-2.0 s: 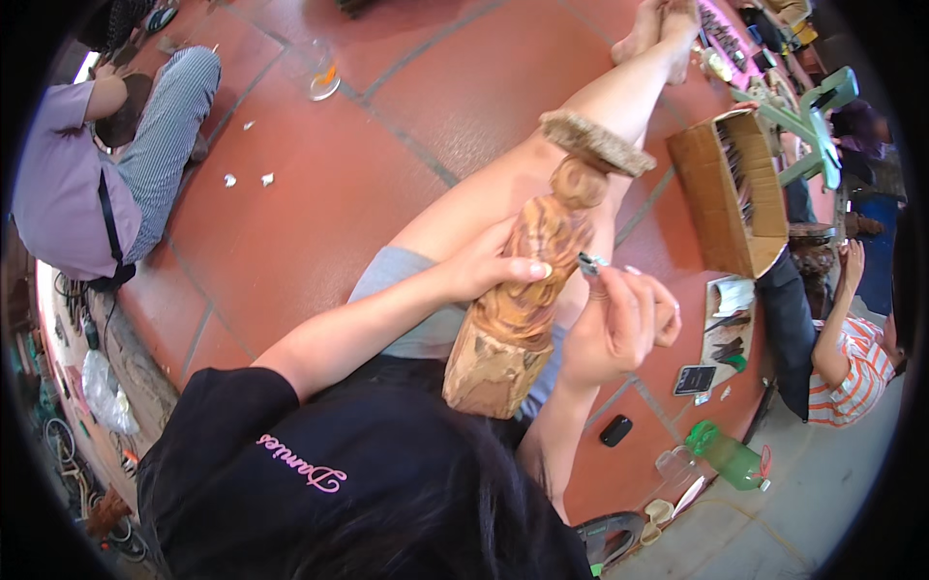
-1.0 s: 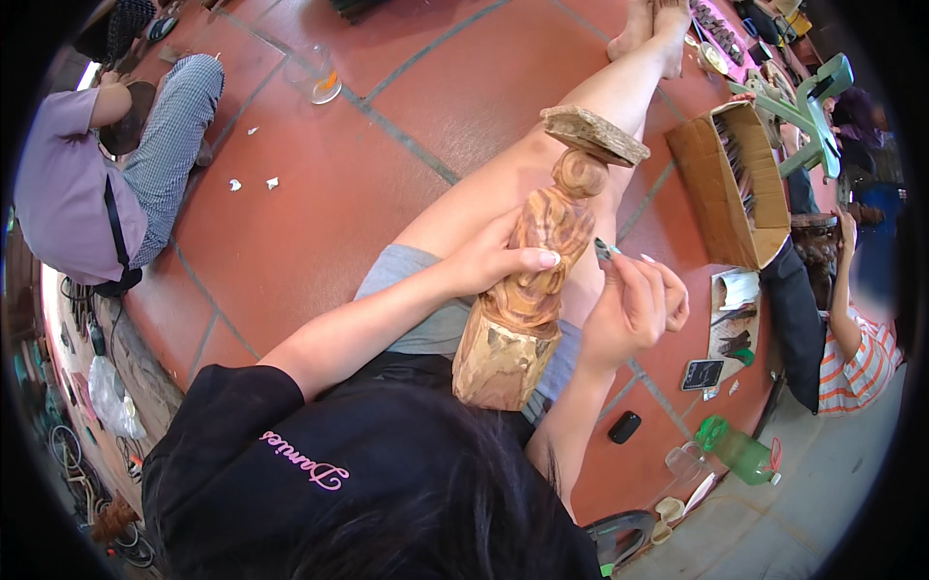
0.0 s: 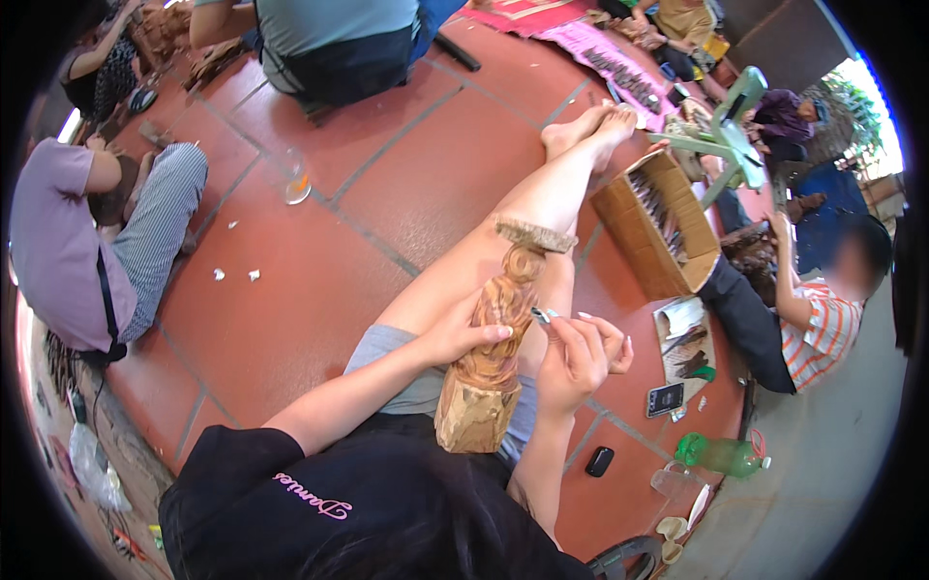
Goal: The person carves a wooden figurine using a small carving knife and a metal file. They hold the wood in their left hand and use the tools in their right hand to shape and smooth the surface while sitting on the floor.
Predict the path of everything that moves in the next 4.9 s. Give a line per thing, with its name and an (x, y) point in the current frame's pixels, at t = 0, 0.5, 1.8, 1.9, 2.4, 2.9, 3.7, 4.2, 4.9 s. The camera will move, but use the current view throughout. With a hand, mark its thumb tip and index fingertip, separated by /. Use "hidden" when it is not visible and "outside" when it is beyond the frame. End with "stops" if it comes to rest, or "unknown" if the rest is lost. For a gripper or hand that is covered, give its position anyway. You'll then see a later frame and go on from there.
small folded piece of sandpaper: (541, 316) (535, 318) (518, 317) (519, 314) (545, 319) (554, 325) (542, 315) (544, 311) (530, 307)
left hand: (509, 332)/(514, 290) (503, 335)/(512, 294) (501, 324)/(505, 290) (500, 325)/(506, 289) (510, 352)/(515, 301) (511, 339)/(516, 294) (514, 345)/(507, 289) stops
right hand: (554, 327)/(554, 321) (551, 332)/(550, 325) (532, 323)/(532, 321) (530, 321)/(530, 318) (559, 330)/(562, 327) (563, 329)/(566, 332) (550, 325)/(555, 312) (551, 320)/(553, 306) (547, 320)/(542, 307)

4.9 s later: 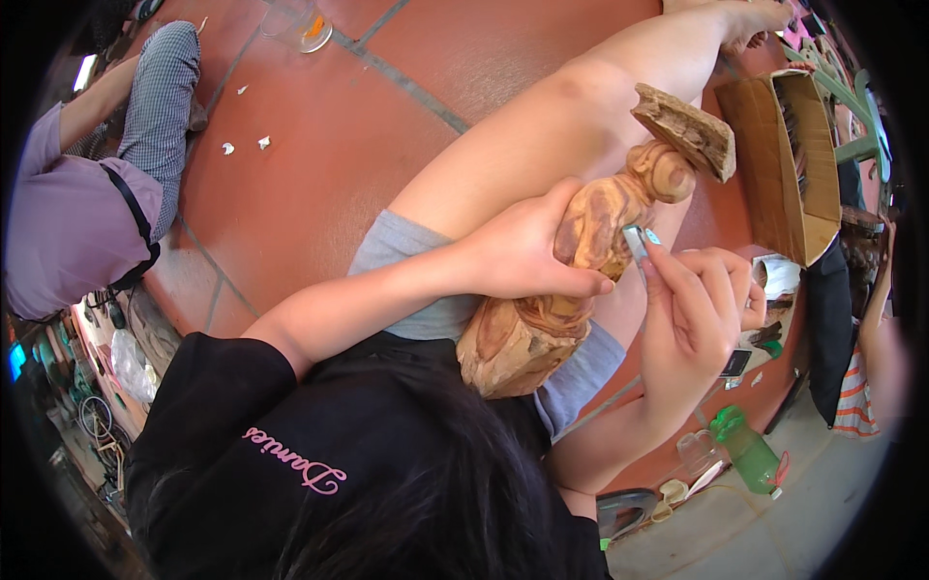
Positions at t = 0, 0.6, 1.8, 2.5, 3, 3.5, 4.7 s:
small folded piece of sandpaper: (636, 244) (629, 256) (651, 209) (746, 250) (681, 196) (646, 207) (651, 207)
left hand: (602, 290)/(588, 201) (599, 291)/(594, 206) (598, 289)/(595, 208) (591, 300)/(601, 199) (563, 298)/(589, 192) (572, 292)/(594, 186) unknown
right hand: (656, 273)/(655, 252) (652, 282)/(649, 259) (667, 256)/(674, 221) (744, 269)/(763, 262) (694, 213)/(740, 241) (689, 222)/(703, 242) (699, 228)/(709, 243)

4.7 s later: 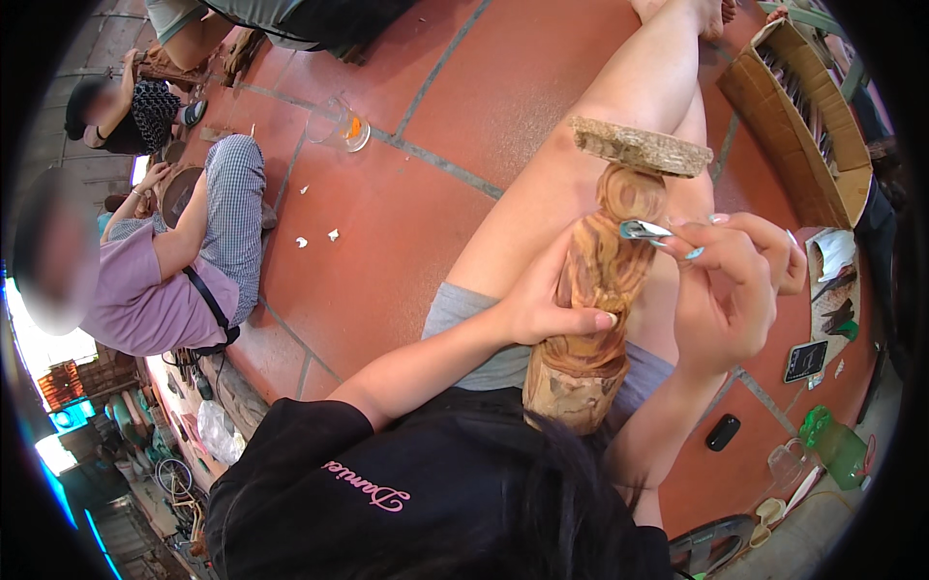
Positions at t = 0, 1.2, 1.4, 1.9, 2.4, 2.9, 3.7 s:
right hand: (696, 236)/(700, 247) (675, 230)/(708, 226) (672, 228)/(701, 224) (667, 230)/(697, 224) (675, 225)/(701, 226) (679, 231)/(686, 231) (675, 242)/(677, 230)

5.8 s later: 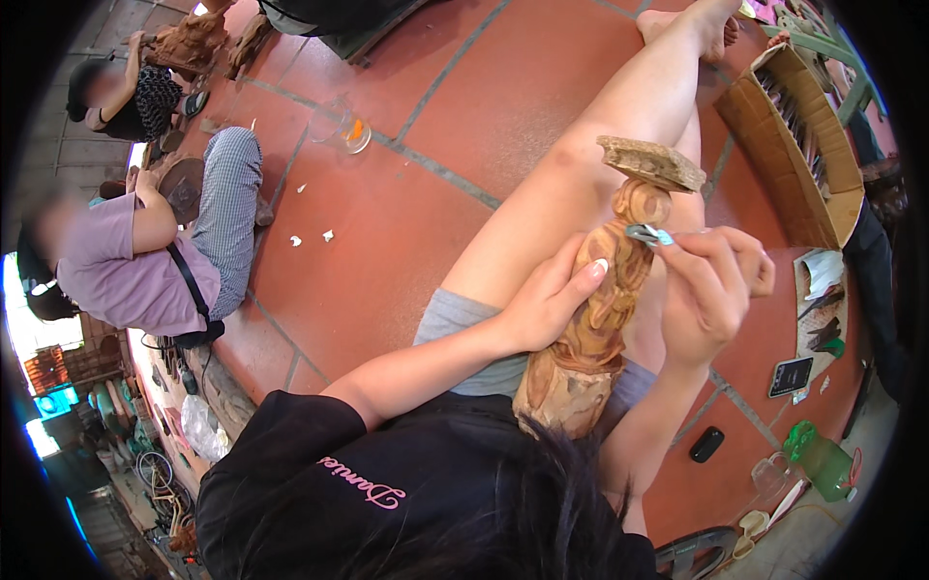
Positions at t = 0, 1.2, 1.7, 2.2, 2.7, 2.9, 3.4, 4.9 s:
carved wooden figurine: (605, 294) (607, 295) (608, 296) (607, 297) (604, 295) (604, 296) (600, 302) (572, 297)
small folded piece of sandpaper: (644, 235) (666, 233) (650, 236) (650, 238) (652, 240) (654, 235) (645, 234) (622, 288)
left hand: (599, 264)/(608, 246) (613, 269)/(610, 251) (613, 271)/(609, 254) (614, 270)/(608, 254) (620, 273)/(607, 250) (619, 278)/(602, 259) (623, 290)/(604, 265) (523, 295)/(602, 233)
right hand: (671, 251)/(677, 249) (677, 256)/(690, 260) (665, 256)/(675, 257) (667, 260)/(677, 260) (667, 256)/(675, 255) (667, 253)/(671, 253) (666, 253)/(662, 245) (647, 288)/(656, 282)

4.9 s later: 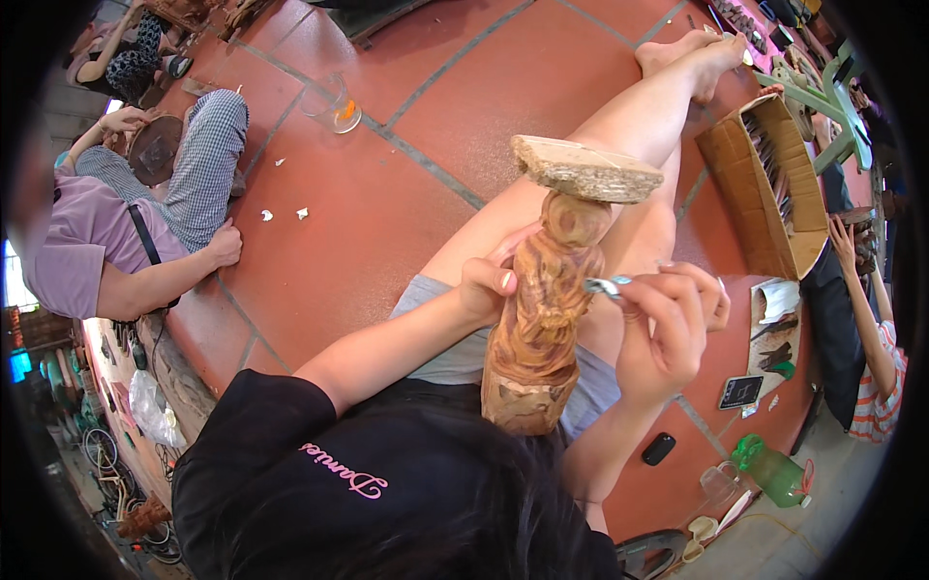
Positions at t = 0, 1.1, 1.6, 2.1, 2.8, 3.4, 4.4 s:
small folded piece of sandpaper: (602, 287) (592, 304) (613, 279) (597, 277) (607, 283) (612, 288) (577, 337)
left hand: (509, 286)/(581, 239) (518, 288)/(582, 230) (522, 289)/(575, 229) (529, 291)/(578, 228) (530, 288)/(576, 226) stops
right hand: (624, 290)/(634, 284) (625, 314)/(626, 302) (641, 300)/(634, 285) (634, 292)/(624, 283) (634, 292)/(637, 288) (632, 297)/(638, 290) (606, 337)/(606, 333)

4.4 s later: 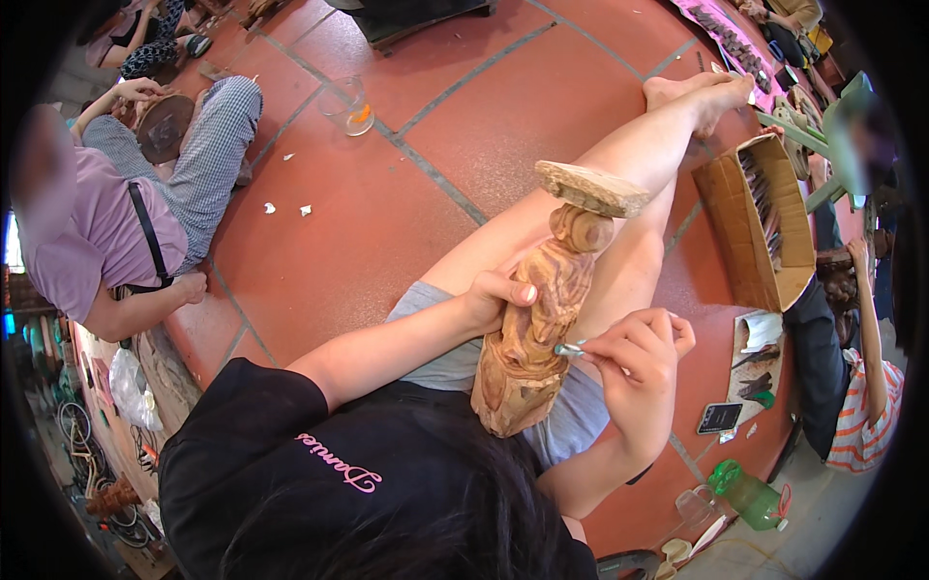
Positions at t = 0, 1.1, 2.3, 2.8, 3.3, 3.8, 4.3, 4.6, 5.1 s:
carved wooden figurine: (544, 304) (545, 309) (557, 310) (545, 305) (528, 311) (539, 321) (546, 339) (556, 324) (546, 325)
small folded piece of sandpaper: (569, 351) (692, 341) (684, 322) (684, 322) (684, 322) hidden hidden hidden hidden
flat metal file: hidden (774, 371) (750, 344) (749, 383) (713, 405) (789, 416) (756, 312) (708, 360) (621, 364)
left hand: (531, 295)/(575, 250) (517, 288)/(560, 253) (547, 292)/(570, 256) (539, 269)/(570, 249) (528, 263)/(566, 242) (554, 274)/(596, 255) (567, 311)/(605, 277) (578, 294)/(617, 261) (570, 286)/(607, 248)
right hand: (597, 351)/(598, 347) (709, 348)/(707, 339) (729, 358)/(730, 366) (727, 397)/(726, 396) (664, 434)/(685, 436) (665, 566)/(750, 460) (822, 510)/(774, 426) (800, 468)/(736, 393) (729, 483)/(693, 379)

